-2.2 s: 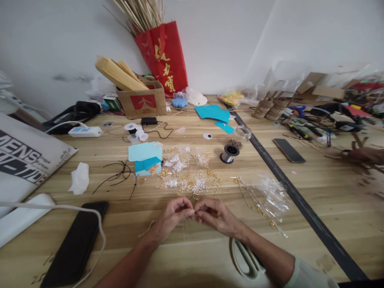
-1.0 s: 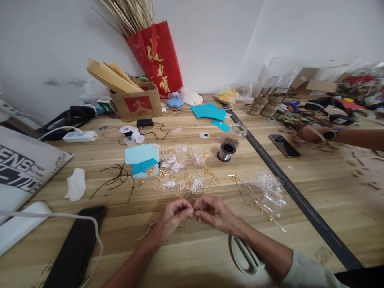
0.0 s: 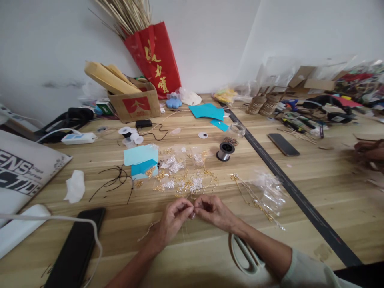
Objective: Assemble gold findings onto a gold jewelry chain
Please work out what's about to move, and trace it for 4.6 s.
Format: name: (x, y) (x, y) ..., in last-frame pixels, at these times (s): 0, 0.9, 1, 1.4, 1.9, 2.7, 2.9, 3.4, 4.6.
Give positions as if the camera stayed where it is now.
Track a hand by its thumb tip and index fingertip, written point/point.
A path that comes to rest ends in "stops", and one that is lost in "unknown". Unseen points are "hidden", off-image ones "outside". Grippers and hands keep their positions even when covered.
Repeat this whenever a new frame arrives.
left hand: (193, 209)/(192, 214) (194, 206)/(192, 210) (193, 203)/(192, 208) (193, 200)/(189, 203) (190, 201)/(187, 204) (191, 209)/(191, 215) (197, 225)/(198, 231) (198, 230)/(199, 234) (195, 222)/(198, 225)
right hand: (194, 211)/(197, 215) (201, 200)/(198, 199) (204, 198)/(199, 196) (215, 184)/(209, 183) (206, 191)/(203, 194) (205, 193)/(205, 196) (207, 194)/(206, 196) unknown

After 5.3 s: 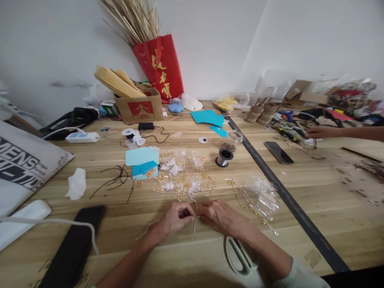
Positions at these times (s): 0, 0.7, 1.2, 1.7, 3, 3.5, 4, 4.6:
left hand: (193, 219)/(192, 221) (199, 222)/(199, 224) (199, 214)/(195, 219) (197, 212)/(193, 217) (196, 215)/(190, 218) (195, 212)/(189, 216) (193, 216)/(189, 220) (189, 223)/(190, 228)
right hand: (203, 216)/(202, 220) (204, 216)/(204, 219) (207, 217)/(200, 221) (205, 218)/(198, 223) (203, 217)/(198, 221) (199, 219)/(195, 221) (199, 220)/(196, 222) (200, 222)/(196, 227)

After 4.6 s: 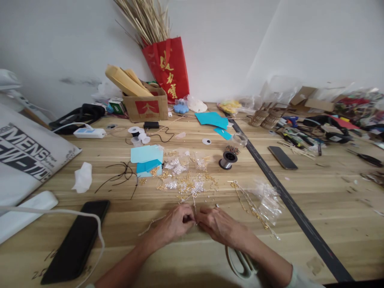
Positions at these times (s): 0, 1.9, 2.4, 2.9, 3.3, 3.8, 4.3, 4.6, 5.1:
left hand: (192, 222)/(193, 227) (195, 220)/(195, 224) (191, 223)/(194, 228) (189, 222)/(192, 227) (190, 226)/(190, 227) (189, 235)/(190, 237) (198, 224)/(197, 225) (198, 223)/(196, 225) (197, 225)/(196, 229)
right hand: (203, 222)/(199, 226) (200, 217)/(200, 221) (202, 214)/(203, 219) (202, 215)/(203, 220) (200, 218)/(203, 222) (201, 220)/(202, 226) (201, 220)/(203, 225) (201, 220)/(203, 224) (206, 225)/(207, 232)

